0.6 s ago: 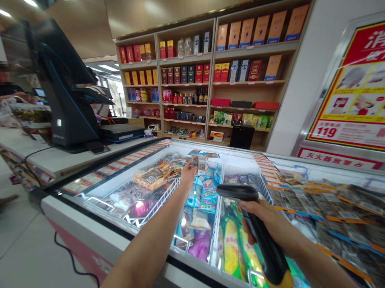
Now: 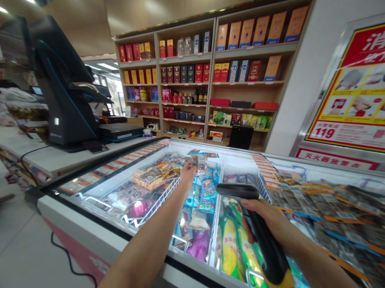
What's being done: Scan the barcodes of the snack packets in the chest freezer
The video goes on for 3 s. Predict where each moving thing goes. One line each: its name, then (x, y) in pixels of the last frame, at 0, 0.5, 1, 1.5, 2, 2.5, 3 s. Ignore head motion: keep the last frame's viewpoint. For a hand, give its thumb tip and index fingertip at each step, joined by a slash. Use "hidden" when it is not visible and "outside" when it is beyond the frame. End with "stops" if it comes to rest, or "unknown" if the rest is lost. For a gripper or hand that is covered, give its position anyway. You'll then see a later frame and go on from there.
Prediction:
right hand: (241, 200)/(244, 219) (242, 198)/(244, 212) (242, 198)/(243, 212) (243, 197)/(244, 210) (242, 196)/(243, 208) (243, 196)/(242, 209) (247, 195)/(248, 208)

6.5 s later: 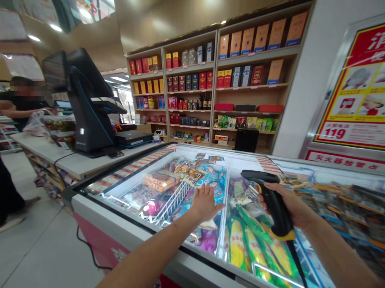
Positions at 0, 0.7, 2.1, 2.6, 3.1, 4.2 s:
black and yellow barcode scanner: (273, 198) (268, 200) (307, 203) outside (366, 213) (250, 203)
orange-edged snack packet: hidden hidden (221, 175) (288, 197) hidden hidden
orange-edged snack packet: (194, 176) (194, 176) (194, 176) (194, 176) (194, 176) (204, 170)
right hand: (261, 187)/(260, 192) (258, 186)/(257, 193) (294, 186)/(294, 193) outside (342, 195)/(344, 202) (242, 188)/(240, 198)

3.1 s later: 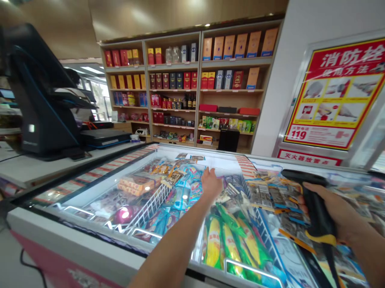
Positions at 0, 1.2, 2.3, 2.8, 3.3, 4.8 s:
black and yellow barcode scanner: (314, 202) (223, 201) (273, 194) (355, 214) hidden (232, 202)
orange-edged snack packet: (173, 178) (183, 170) (195, 170) (226, 180) (259, 192) hidden
orange-edged snack packet: (160, 170) (160, 170) (160, 170) (160, 170) (160, 170) (187, 182)
left hand: (218, 179)/(214, 169) (179, 168)/(181, 168) (193, 169)/(194, 171) unknown
right hand: (298, 187)/(300, 193) (216, 187)/(215, 197) (264, 180)/(264, 187) (339, 195)/(343, 204) unknown

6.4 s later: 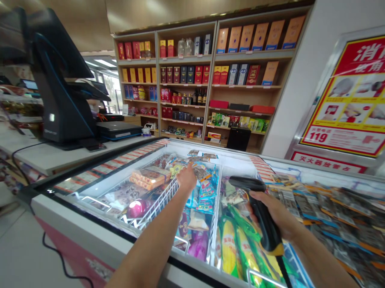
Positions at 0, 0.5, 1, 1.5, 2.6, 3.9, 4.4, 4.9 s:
black and yellow barcode scanner: (259, 208) (259, 209) (261, 210) (252, 217) (251, 217) (250, 218) (246, 200) (266, 219)
orange-edged snack packet: (196, 172) (198, 177) (191, 177) (195, 165) stops
left hand: (195, 173)/(190, 166) (198, 174)/(197, 174) (197, 178)/(189, 176) (196, 173)/(198, 166) (196, 170)/(196, 164) (195, 169)/(195, 164) stops
right hand: (248, 193)/(248, 201) (249, 194)/(248, 202) (250, 193)/(251, 205) (241, 197)/(241, 209) (239, 199)/(238, 209) (239, 198)/(239, 211) (236, 185)/(236, 193) (250, 199)/(250, 211)

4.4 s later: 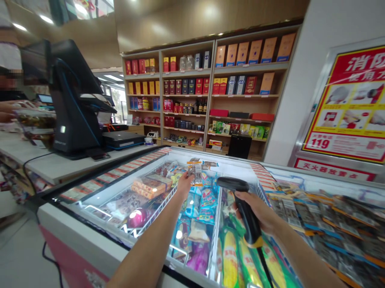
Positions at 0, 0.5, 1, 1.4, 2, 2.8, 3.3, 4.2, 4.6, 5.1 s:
black and yellow barcode scanner: (244, 208) (263, 228) (257, 230) (255, 231) (255, 235) (259, 236) stops
right hand: (234, 193)/(234, 201) (247, 207)/(247, 220) (242, 206)/(243, 220) (240, 210)/(243, 224) (241, 215)/(244, 228) (243, 214)/(246, 231) (248, 211)/(249, 229) (246, 210)/(250, 229) stops

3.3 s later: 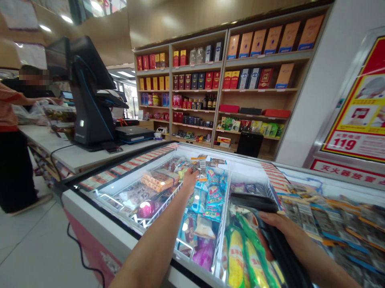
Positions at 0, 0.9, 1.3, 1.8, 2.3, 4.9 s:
black and yellow barcode scanner: (273, 235) (273, 235) (270, 237) (270, 237) (271, 237) outside
orange-edged snack packet: (200, 167) (200, 168) (200, 167) (200, 168) (201, 167) (287, 202)
left hand: (199, 172)/(200, 168) (200, 172)/(200, 168) (201, 171)/(200, 167) (200, 172)/(201, 168) (200, 171)/(201, 167) (274, 186)/(261, 177)
right hand: (259, 213)/(260, 231) (257, 212)/(260, 232) (255, 212)/(255, 229) (255, 213)/(257, 230) (256, 214)/(256, 230) outside

